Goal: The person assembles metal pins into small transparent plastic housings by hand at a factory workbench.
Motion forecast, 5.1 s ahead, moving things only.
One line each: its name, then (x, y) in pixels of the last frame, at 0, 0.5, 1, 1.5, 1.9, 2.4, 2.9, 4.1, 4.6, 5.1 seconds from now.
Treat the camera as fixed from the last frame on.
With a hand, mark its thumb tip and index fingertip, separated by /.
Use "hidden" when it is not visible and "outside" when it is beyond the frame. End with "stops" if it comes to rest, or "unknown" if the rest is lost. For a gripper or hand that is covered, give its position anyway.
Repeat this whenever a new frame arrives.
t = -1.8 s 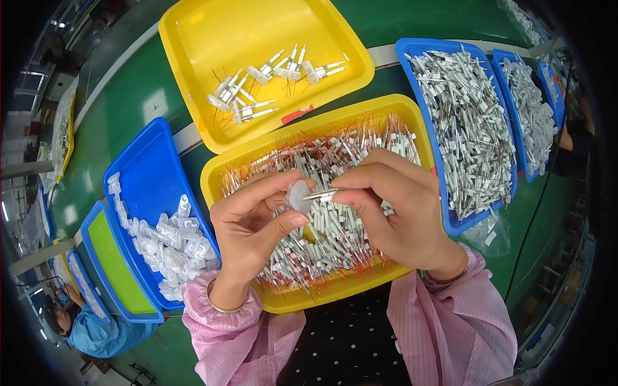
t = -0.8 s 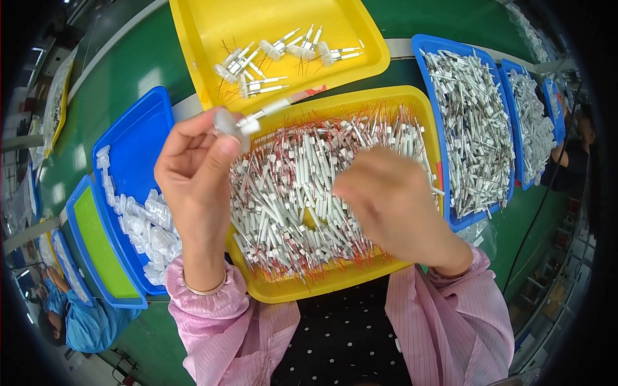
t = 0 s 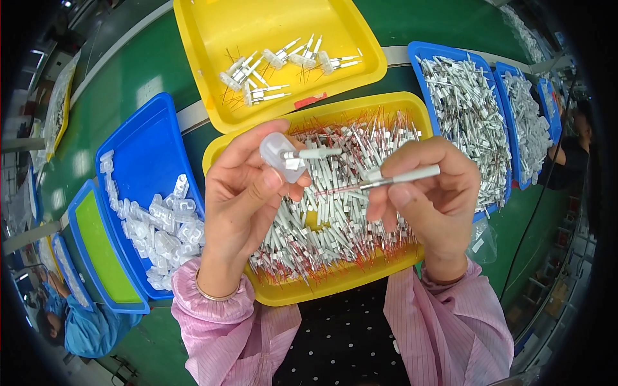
clear plastic housing: (282, 157) (289, 162) (298, 174) (299, 171) (309, 172) (281, 120) (263, 89) stops
white-sleeved metal pin: (312, 153) (321, 172) (341, 188) (343, 181) (355, 181) hidden hidden hidden hidden hidden
white-sleeved pin with red wire: (396, 179) (389, 169) (365, 194) (350, 190) (353, 186) hidden hidden hidden hidden hidden
clear plastic housing: hidden hidden hidden hidden hidden hidden hidden (292, 151) (291, 166) (301, 155)
white-sleeved metal pin: hidden hidden hidden hidden hidden hidden hidden (364, 152) (384, 164) (356, 158)
left hand: (278, 172)/(281, 119) (289, 190)/(287, 128) (308, 202)/(295, 144) (303, 194)/(299, 153) (317, 196)/(305, 152) (261, 81)/(246, 76) (118, 147)/(118, 143) (288, 157)/(294, 119) (291, 172)/(297, 134) (292, 164)/(298, 125)
right hand: (388, 197)/(388, 173) (379, 184)/(381, 156) (355, 198)/(359, 176) (338, 191)/(341, 173) (339, 190)/(343, 172) (457, 144)/(459, 125) (461, 140)/(464, 131) (389, 165)/(387, 137) (398, 144)/(403, 143) (358, 167)/(355, 154)

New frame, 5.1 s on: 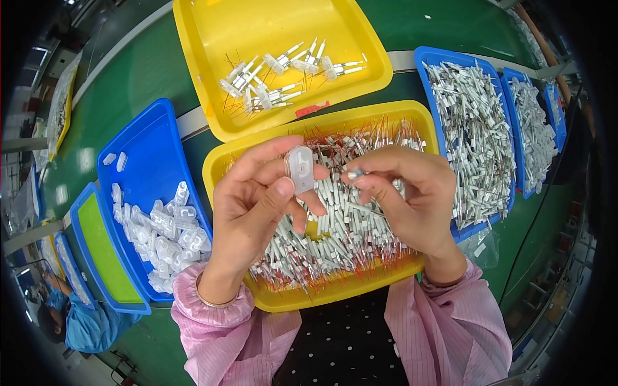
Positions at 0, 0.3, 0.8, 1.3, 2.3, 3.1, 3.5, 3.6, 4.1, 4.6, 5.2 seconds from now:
clear plastic housing: (300, 170) (300, 181) (299, 185) (312, 195) (236, 134) (265, 152) (287, 178) (287, 179) (291, 184) (296, 187) (302, 191)
white-sleeved metal pin: (356, 175) (356, 178) (358, 192) (340, 195) (267, 114) (301, 130) (325, 179) (323, 182) (336, 192) (343, 195) (353, 199)
white-sleeved pin with red wire: hidden hidden hidden hidden hidden (342, 233) (395, 182) (393, 189) (371, 225) (366, 222) (357, 203)
left hand: (291, 180)/(298, 139) (283, 192)/(295, 146) (291, 202)/(296, 155) (313, 213)/(319, 173) (240, 148)/(235, 122) (254, 162)/(270, 137) (279, 193)/(300, 155) (276, 195)/(298, 157) (286, 199)/(299, 162) unknown
right hand: (359, 183)/(355, 170) (372, 184)/(370, 166) (375, 201)/(371, 183) (361, 193)/(360, 185) (332, 243)/(330, 235) (350, 259)/(349, 253) (384, 192)/(380, 173) (375, 200)/(378, 178) (356, 221)/(364, 203) (354, 222)/(352, 208) (344, 209)/(349, 194)

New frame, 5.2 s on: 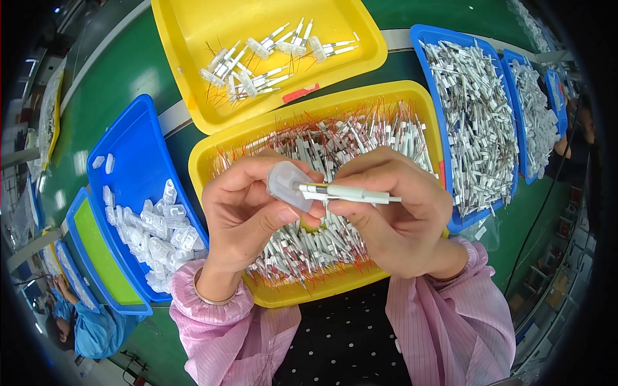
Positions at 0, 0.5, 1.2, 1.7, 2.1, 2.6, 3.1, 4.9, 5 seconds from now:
clear plastic housing: (290, 185) (297, 188) (232, 54) (231, 63) stops
white-sleeved metal pin: (348, 193) (352, 182) (256, 41) hidden hidden hidden hidden hidden hidden
white-sleeved pin with red wire: (351, 198) (352, 195) (258, 49) hidden hidden hidden hidden hidden hidden
clear plastic housing: (109, 163) (109, 163) (109, 163) (121, 147) (137, 127) (271, 145) (279, 165) (310, 189) (311, 190)
white-sleeved metal pin: hidden hidden hidden hidden hidden (365, 164) (380, 173) (332, 192) (332, 193)
left hand: (295, 211)/(296, 168) (309, 208)/(294, 175) (239, 61)/(225, 61) (111, 154)/(111, 148) (134, 131)/(133, 121) (263, 152)/(268, 136) (271, 186)/(273, 111) (321, 217)/(312, 168) (320, 217)/(312, 168)
right hand: (338, 204)/(342, 188) (324, 195)/(331, 185) (476, 132)/(479, 111) (500, 124)/(502, 125) (496, 135)/(502, 129) (380, 178)/(378, 157) (385, 176)/(395, 162) (351, 191)/(351, 188) (353, 189)/(353, 186)

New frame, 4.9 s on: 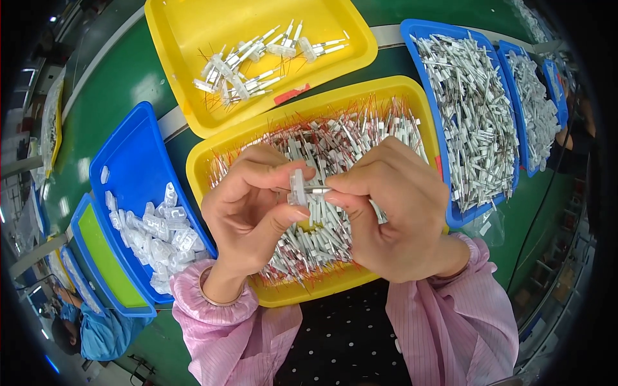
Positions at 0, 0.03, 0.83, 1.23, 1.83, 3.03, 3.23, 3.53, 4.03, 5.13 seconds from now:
clear plastic housing: (297, 188) (298, 189) (225, 141) (226, 146) (255, 171) (260, 172) (270, 177) (280, 179) (289, 176) (225, 67)
white-sleeved metal pin: (320, 190) (320, 191) (276, 125) (268, 122) (301, 186) (318, 184) (326, 195) (337, 192) (345, 188) hidden
white-sleeved pin with red wire: hidden hidden hidden (322, 240) (372, 173) (370, 197) (357, 209) (347, 200) (348, 205) hidden
left hand: (310, 216)/(299, 167) (309, 215)/(299, 168) (233, 153)/(221, 116) (224, 159)/(229, 116) (255, 198)/(258, 143) (260, 201)/(260, 147) (272, 204)/(268, 149) (281, 206)/(278, 155) (291, 203)/(285, 160) (194, 189)/(190, 192)
right hand: (339, 189)/(338, 186) (341, 187)/(339, 184) (298, 245)/(314, 240) (323, 244)/(325, 240) (389, 167)/(389, 158) (370, 203)/(384, 189) (351, 211)/(363, 196) (333, 207)/(330, 184) (317, 199)/(320, 189) (485, 121)/(489, 115)

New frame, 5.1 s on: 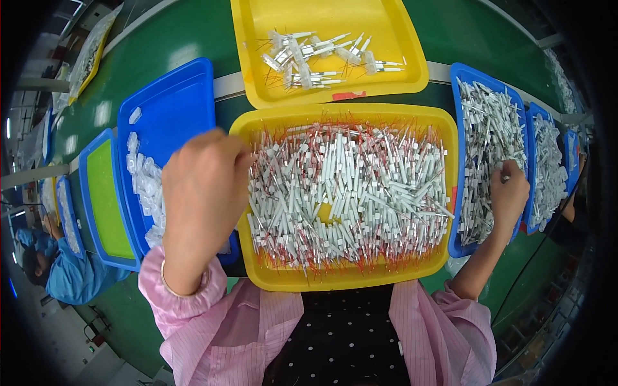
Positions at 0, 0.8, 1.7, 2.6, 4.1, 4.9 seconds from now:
clear plastic housing: hidden (198, 140) (325, 169) (326, 176) (327, 170) (322, 161)
white-sleeved metal pin: hidden hidden (419, 178) (411, 193) (369, 173) (361, 172)
left hand: (236, 150)/(230, 152) (198, 146)/(193, 131) (307, 174)/(343, 138) (316, 187)/(343, 152) (325, 185)/(334, 146) (316, 176)/(318, 135)
right hand: (502, 169)/(507, 165) (534, 174)/(540, 168) (401, 193)/(408, 166) (394, 196)/(400, 181) (375, 181)/(378, 167) (369, 176)/(375, 166)

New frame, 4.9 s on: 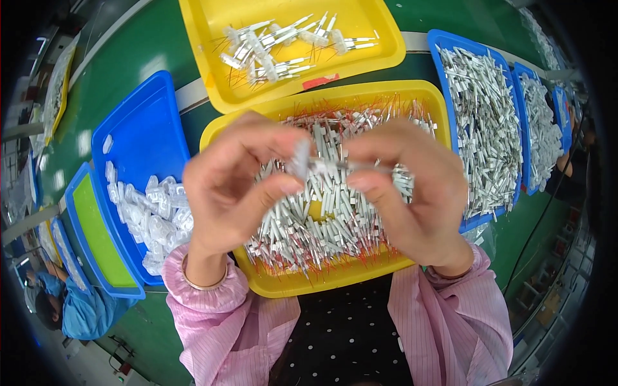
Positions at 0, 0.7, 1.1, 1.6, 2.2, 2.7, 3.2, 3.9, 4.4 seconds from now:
clear plastic housing: (300, 161) (242, 118) (274, 152) (272, 157) (273, 155) (280, 160) (299, 162) (297, 102) hidden
white-sleeved metal pin: (346, 166) (293, 96) (323, 156) (320, 168) (331, 168) (335, 176) (359, 159) (348, 93) hidden
white-sleeved pin with red wire: hidden hidden (397, 172) (401, 163) (353, 220) (342, 204) (365, 168) (350, 109) hidden
left hand: (296, 179)/(290, 132) (241, 136)/(238, 97) (264, 175)/(278, 116) (264, 182)/(279, 119) (267, 179)/(276, 117) (274, 187)/(281, 123) (305, 187)/(295, 135) (301, 119)/(296, 90) (237, 71)/(230, 63)
right hand: (356, 169)/(361, 157) (321, 234)/(312, 227) (394, 193)/(407, 159) (403, 173)/(412, 154) (371, 230)/(378, 227) (362, 221)/(361, 212) (347, 178)/(349, 162) (375, 148)/(380, 120) (474, 140)/(476, 121)

